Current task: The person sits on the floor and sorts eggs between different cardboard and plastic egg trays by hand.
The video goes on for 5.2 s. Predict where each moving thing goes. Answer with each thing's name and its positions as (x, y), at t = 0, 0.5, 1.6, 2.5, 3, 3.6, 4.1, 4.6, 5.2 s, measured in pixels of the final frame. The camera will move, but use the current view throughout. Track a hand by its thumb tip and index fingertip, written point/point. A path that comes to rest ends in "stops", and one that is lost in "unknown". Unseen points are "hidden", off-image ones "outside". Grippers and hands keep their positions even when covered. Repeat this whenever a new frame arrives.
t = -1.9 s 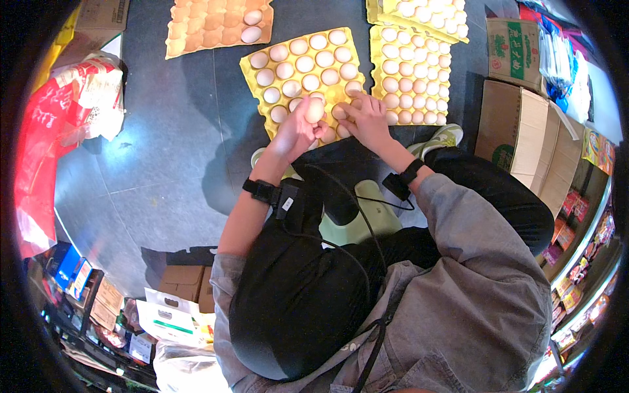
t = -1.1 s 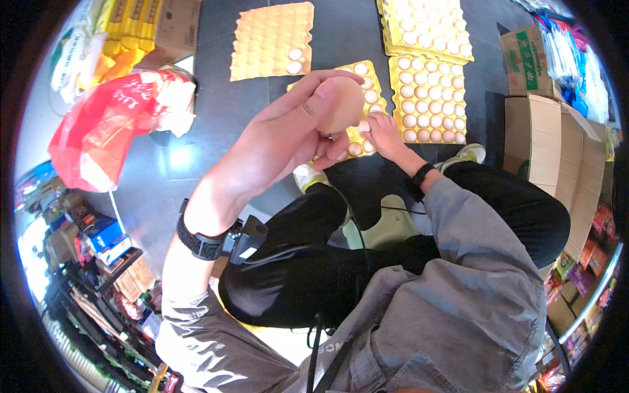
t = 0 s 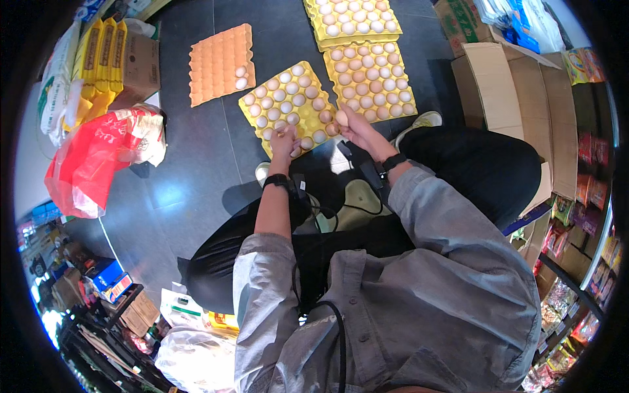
light brown egg: (281, 130) hidden hidden hidden (302, 132) (321, 117) (317, 134) stops
brown egg: (342, 118) (337, 122) (310, 125) stops
cream egg: (318, 103) (318, 103) (318, 103) (318, 103) (318, 103) (318, 103) (316, 104) (317, 104) (338, 120)
left hand: (291, 123)/(288, 127) (309, 133)/(297, 125) (307, 134)/(300, 127) (308, 137)/(302, 131) (307, 133)/(308, 132) (309, 110)/(319, 109) (311, 123)/(314, 124) stops
right hand: (342, 104)/(337, 113) (339, 111)/(333, 118) (313, 130)/(311, 126) (325, 122)/(324, 116) (324, 120)/(331, 116) (330, 109)/(329, 114) (318, 111)/(320, 100) (317, 109)/(321, 102) (338, 105)/(330, 110)

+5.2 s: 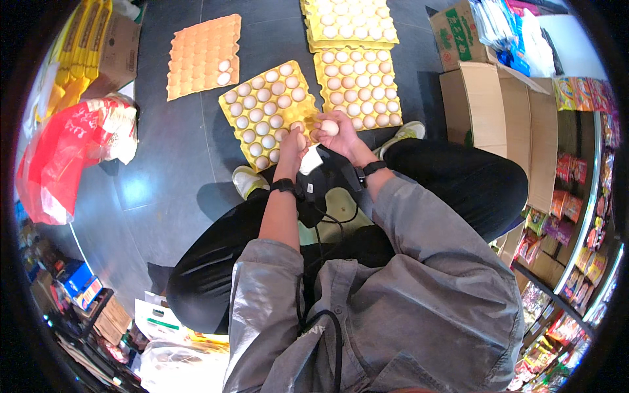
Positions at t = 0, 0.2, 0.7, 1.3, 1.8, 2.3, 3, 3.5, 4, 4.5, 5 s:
light brown egg: (300, 141) (304, 145) (300, 121) (312, 96) (330, 97) (357, 117) (341, 93) (299, 103) (300, 103) (307, 107) (307, 108)
cream egg: (329, 128) (335, 130) (325, 124) (341, 105) (391, 98) (420, 111) (401, 92) (331, 102) (315, 120) hidden hidden
left hand: (298, 127)/(301, 129) (301, 127)/(306, 131) (295, 109)/(303, 111) (309, 79)/(322, 84) (313, 65)/(346, 67) (327, 86)/(366, 69) (313, 73)/(345, 56) (294, 88)/(298, 91) (307, 103)/(299, 99) (312, 108)/(304, 99) (313, 111)/(308, 104)
right hand: (330, 111)/(320, 116) (330, 119)/(327, 124) (324, 116)/(320, 119) (338, 83)/(334, 90) (398, 66)/(380, 64) (431, 80)/(409, 60) (413, 65)/(391, 61) (336, 92)/(325, 94) (311, 124)/(317, 115) (311, 126)/(313, 118) (312, 127)/(313, 119)

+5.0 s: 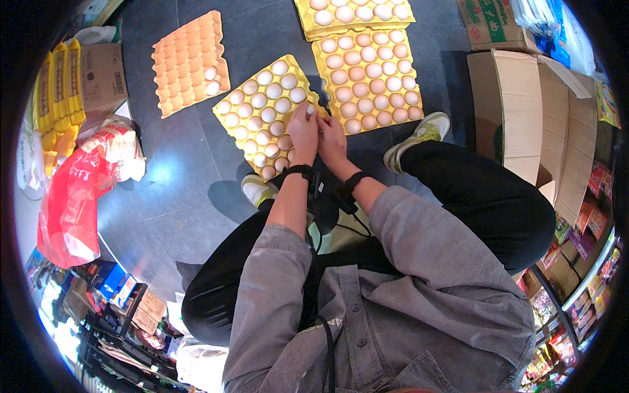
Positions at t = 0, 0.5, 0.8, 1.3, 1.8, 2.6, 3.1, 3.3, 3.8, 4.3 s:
white egg: hidden hidden hidden hidden (265, 135) (252, 155) (274, 163) (274, 167) (269, 163) (278, 163)
white egg: hidden hidden (277, 128) (278, 127) (280, 125) (276, 122) (310, 130) (309, 135) (304, 140) (316, 133)
left hand: (316, 112)/(310, 104) (313, 112)/(308, 104) (277, 129)/(273, 125) (274, 138)/(262, 135) (272, 135)/(261, 137) (241, 143)/(250, 138) (262, 138)/(273, 139) (259, 142)/(272, 143) (251, 143)/(264, 143) (273, 146)/(278, 145)
right hand: (318, 129)/(318, 119) (316, 129)/(319, 120) (305, 130)/(310, 120) (279, 136)/(279, 122) (286, 132)/(285, 122) (285, 118)/(273, 120) (304, 112)/(298, 120) (302, 117)/(302, 124) (296, 122)/(291, 127) (306, 138)/(309, 131)

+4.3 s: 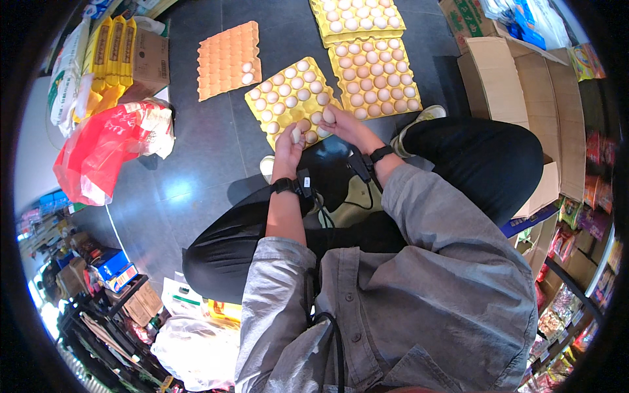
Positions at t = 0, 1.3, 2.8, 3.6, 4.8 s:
white egg: (296, 135) (298, 112) stops
white egg: (329, 115) (309, 106) stops
cream egg: (272, 128) (272, 128) (265, 127) (270, 116) (293, 140)
white egg with a dark speck: (316, 86) (316, 86) (317, 89) (319, 91) (340, 131)
left hand: (293, 121)/(296, 124) (302, 122)/(296, 111) (272, 124)/(266, 129) (261, 107)/(269, 107) (287, 134)/(290, 131)
right hand: (320, 117)/(323, 114) (312, 112)/(309, 102) (320, 92)/(321, 87) (318, 91)/(320, 93) (333, 122)/(331, 123)

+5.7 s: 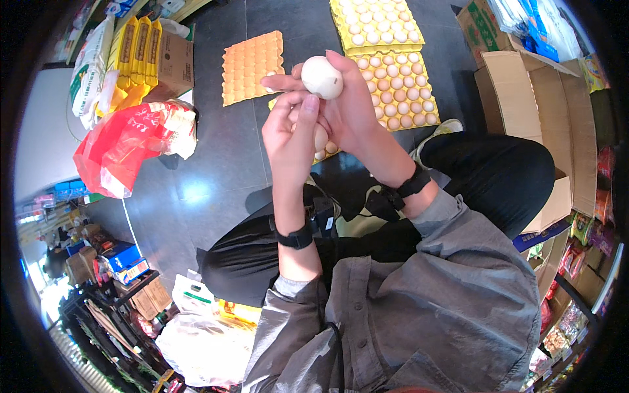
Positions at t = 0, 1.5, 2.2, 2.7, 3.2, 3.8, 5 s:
cream egg: (316, 137) (283, 136) (291, 153) (292, 138) stops
white egg with a dark speck: (322, 78) (309, 94) (329, 137) (306, 130) (307, 131) (307, 130) hidden
left hand: (311, 98)/(314, 97) (254, 107)/(275, 118) (284, 145)/(285, 147) (301, 138)/(291, 134) (301, 139)/(293, 134) (298, 133)/(295, 134) (317, 117)/(309, 114)
right hand: (330, 53)/(293, 77) (307, 75)/(289, 91) (325, 130)/(326, 133) (305, 134)/(309, 124) (309, 135)/(310, 128) (310, 135)/(311, 128) (327, 113)/(330, 105)

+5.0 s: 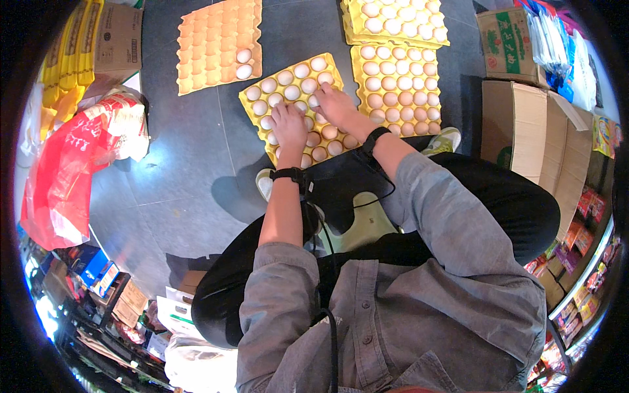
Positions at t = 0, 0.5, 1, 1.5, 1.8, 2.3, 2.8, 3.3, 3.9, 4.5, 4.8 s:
white egg: hidden hidden (292, 83) (324, 158) (352, 195) (353, 253) (362, 211) (340, 228) (351, 241) (311, 217) (286, 256)
cream egg: (314, 100) (314, 100) (338, 84) (431, 149) (445, 202) (472, 256) (453, 200) (471, 203) (459, 231) (459, 204) (471, 176)
left hand: (303, 112)/(292, 107) (305, 113)/(291, 108) (289, 92)/(297, 82) (314, 132)/(331, 135) (365, 190)/(369, 158) (351, 261)/(371, 226) (335, 223)/(367, 195) (315, 217)/(370, 214) (335, 251)/(350, 210) (286, 198)/(301, 202) (256, 254)/(272, 249)
right hand: (315, 108)/(321, 98) (314, 107)/(320, 97) (349, 74)/(328, 78) (442, 108)/(426, 101) (452, 167)/(443, 144) (486, 211)/(490, 200) (472, 148)/(452, 151) (468, 148)/(463, 182) (470, 192)/(468, 163) (474, 148)/(463, 158) (479, 130)/(473, 136)

